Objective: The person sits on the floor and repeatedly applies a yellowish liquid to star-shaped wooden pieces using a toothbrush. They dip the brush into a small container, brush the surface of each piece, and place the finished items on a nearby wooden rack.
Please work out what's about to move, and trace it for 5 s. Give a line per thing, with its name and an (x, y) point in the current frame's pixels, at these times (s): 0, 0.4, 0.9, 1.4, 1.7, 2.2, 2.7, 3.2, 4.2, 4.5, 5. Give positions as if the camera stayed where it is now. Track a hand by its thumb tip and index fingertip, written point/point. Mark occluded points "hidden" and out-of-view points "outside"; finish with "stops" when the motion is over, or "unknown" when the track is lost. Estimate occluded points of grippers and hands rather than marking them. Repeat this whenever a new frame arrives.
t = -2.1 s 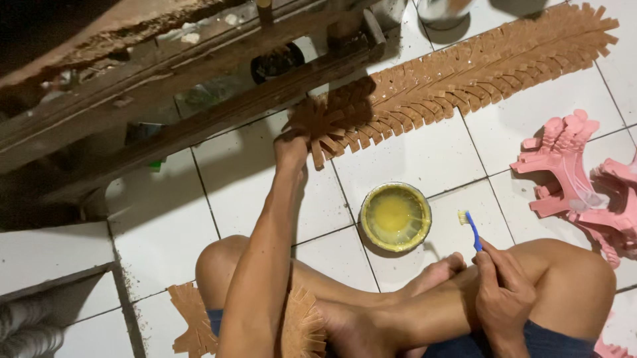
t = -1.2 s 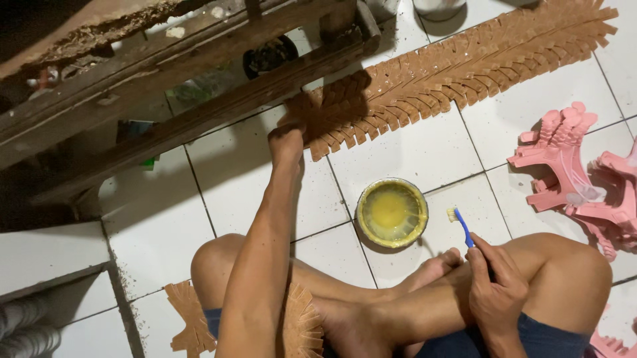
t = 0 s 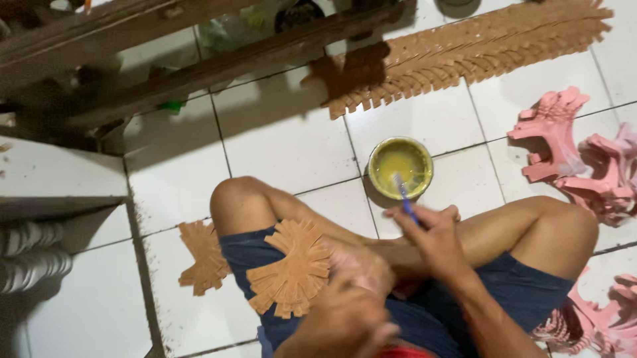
blue toothbrush: (407, 203) (391, 217) (416, 177) (468, 177) outside (427, 234) (424, 225) (486, 200) (491, 214) (434, 244) (440, 214)
brown star-shaped piece: (204, 259) (204, 259) (206, 251) (198, 245) (154, 246) (371, 276) (367, 286) (374, 267) stops
left hand: (383, 334)/(372, 326) (397, 328)/(374, 322) (210, 254)/(207, 262) (202, 254)/(192, 262) (160, 253)/(153, 246) (368, 257)/(372, 228) (366, 265)/(375, 233) (369, 261)/(372, 235) (370, 264)/(374, 234) (372, 263)/(386, 243) (374, 258)/(389, 236)
right hand: (398, 218)/(391, 213) (387, 235)/(380, 228) (429, 190)/(426, 178) (486, 200)/(486, 184) outside (444, 252)/(442, 231) (444, 249)/(442, 227) (491, 223)/(488, 207) (498, 236)/(495, 220) (453, 260)/(447, 240) (464, 236)/(460, 221)

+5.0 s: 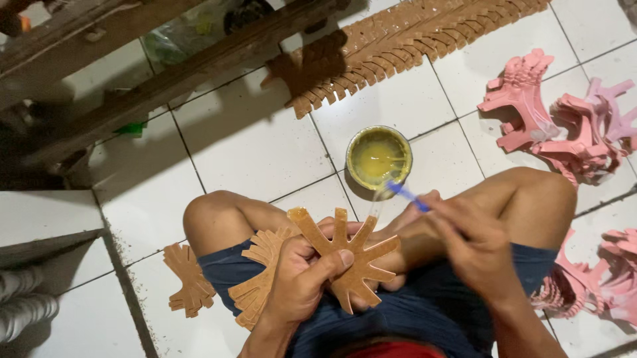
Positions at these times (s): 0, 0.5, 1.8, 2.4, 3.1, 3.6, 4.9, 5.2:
blue toothbrush: (412, 198) (413, 223) (408, 230) (434, 203) (419, 231) (416, 230) (396, 218) (398, 223)
brown star-shaped piece: (344, 261) (341, 257) (339, 254) (329, 243) (330, 242) (323, 228) (312, 210) (310, 210)
left hand: (347, 253)/(361, 229) (350, 254)/(357, 231) (347, 250)/(360, 224) (332, 235)/(340, 209) (338, 234)/(343, 209) (337, 227)/(323, 196) (337, 214)/(343, 204) (332, 217)/(338, 204)
right hand: (438, 218)/(432, 202) (434, 238)/(425, 220) (428, 240)/(423, 222) (445, 224)/(441, 207) (431, 243)/(426, 227) (433, 246)/(426, 231) (410, 237)/(408, 222) (413, 239)/(409, 226)

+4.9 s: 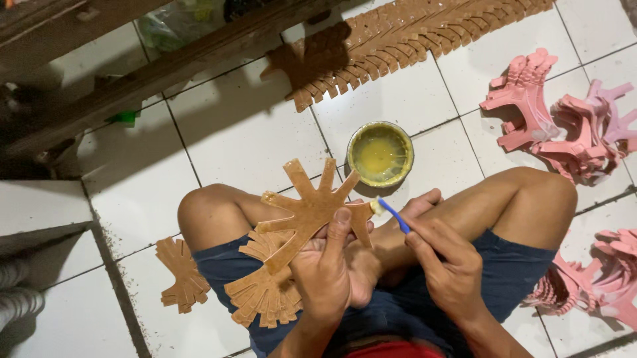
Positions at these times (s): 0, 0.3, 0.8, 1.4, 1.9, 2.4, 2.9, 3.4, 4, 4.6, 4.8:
blue toothbrush: (398, 218) (400, 223) (431, 174) (431, 162) (424, 168) (420, 169) (424, 164) (388, 161) (412, 171) (444, 186) (391, 231)
brown star-shaped piece: (317, 209) (315, 209) (295, 178) (284, 97) (286, 85) (289, 86) (288, 79) stops
brown star-shaped piece: hidden hidden hidden hidden hidden hidden hidden (282, 266) (278, 263) (289, 280) (322, 291)
left hand: (340, 213)/(346, 202) (335, 215)/(341, 202) (303, 197)/(305, 196) (272, 98)/(276, 100) (274, 95)/(278, 92) (277, 98)/(276, 98) (247, 117)/(244, 108) (298, 292)/(275, 270) (293, 282)/(282, 270) (296, 294)/(293, 286) (316, 278)/(321, 275)
right hand: (412, 237)/(410, 222) (415, 239)/(411, 226) (440, 196)/(438, 182) (436, 180)/(434, 168) (431, 183)/(430, 170) (427, 185)/(426, 170) (431, 182)/(428, 168) (400, 173)/(397, 160) (532, 172)/(535, 149) (453, 205)/(446, 185) (410, 247)/(403, 227)

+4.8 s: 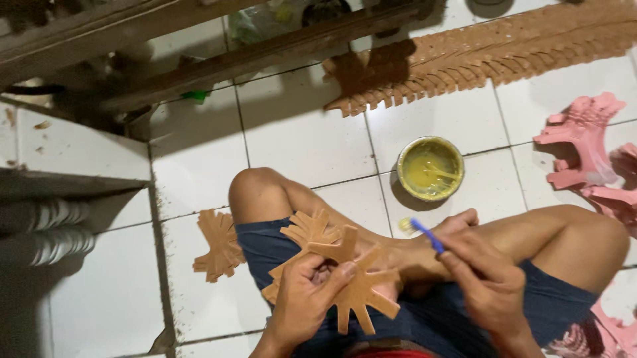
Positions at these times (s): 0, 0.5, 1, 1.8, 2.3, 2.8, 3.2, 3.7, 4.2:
blue toothbrush: (431, 238) (423, 251) (461, 209) (475, 213) (445, 238) (493, 211) (454, 231) (452, 220) (449, 236)
brown star-shaped piece: (353, 281) (377, 291) (384, 266) (380, 263) (374, 252) (362, 243) (367, 240) (370, 243) (372, 226)
left hand: (350, 268)/(354, 267) (381, 271)/(384, 241) (378, 270)/(380, 237) (377, 253)/(390, 238) (396, 257)/(401, 234) (385, 246)/(375, 225) (398, 241)/(385, 228) (398, 246)/(397, 225) (388, 224)/(381, 198)
right hand: (448, 257)/(444, 236) (444, 262)/(440, 239) (470, 231)/(467, 212) (487, 240)/(487, 219) (464, 261)/(463, 239) (501, 238)/(503, 217) (470, 256)/(468, 237) (472, 246)/(473, 226) (460, 258)/(461, 238)

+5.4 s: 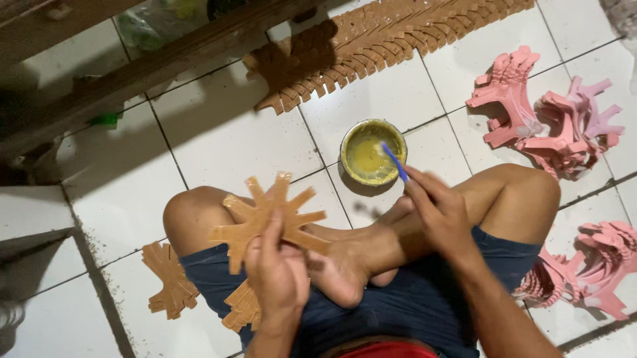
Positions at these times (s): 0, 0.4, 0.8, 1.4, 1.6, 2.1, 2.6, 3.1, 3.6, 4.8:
blue toothbrush: (397, 164) (397, 158) (454, 192) (473, 174) (408, 215) (414, 212) (401, 211) (407, 218) (387, 214) (429, 162)
brown star-shaped piece: (273, 221) (273, 222) (320, 206) (308, 206) (310, 203) (309, 203) (319, 202) (304, 189) (302, 187) (261, 103)
left hand: (272, 210)/(291, 210) (285, 225)/(282, 208) (333, 217)/(336, 203) (327, 211)/(323, 192) (332, 208)/(337, 195) (334, 209)/(338, 195) (339, 210)/(344, 196) (323, 197)/(331, 187) (319, 193)/(327, 177) (251, 110)/(258, 112)
right hand: (411, 191)/(404, 175) (415, 176)/(409, 161) (469, 215)/(472, 196) (474, 200)/(471, 185) (423, 236)/(419, 218) (419, 229)/(417, 210) (389, 232)/(385, 226) (426, 236)/(419, 227) (405, 230)/(401, 217) (436, 180)/(437, 169)

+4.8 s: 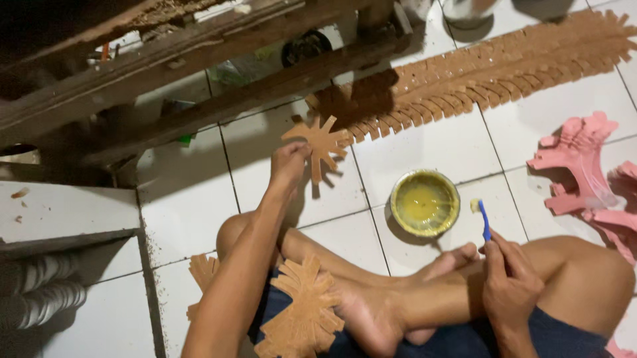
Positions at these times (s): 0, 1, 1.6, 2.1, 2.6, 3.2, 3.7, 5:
blue toothbrush: (486, 223) (467, 230) (468, 223) (396, 239) (408, 243) (421, 233) (470, 219) outside
brown star-shaped piece: (320, 141) (323, 122) (321, 115) stops
brown star-shaped piece: hidden hidden hidden (210, 296) (210, 296) (210, 296) (210, 296) (283, 254)
left hand: (308, 145)/(314, 148) (312, 128)/(303, 132) (269, 163)/(270, 159) outside outside outside (262, 333)/(252, 298) (268, 261)/(273, 256)
right hand: (492, 244)/(493, 231) (475, 247)/(476, 233) (477, 245)/(476, 230) (397, 243)/(371, 240) (407, 244)/(380, 239) (412, 241)/(395, 234) (473, 227)/(458, 218) outside

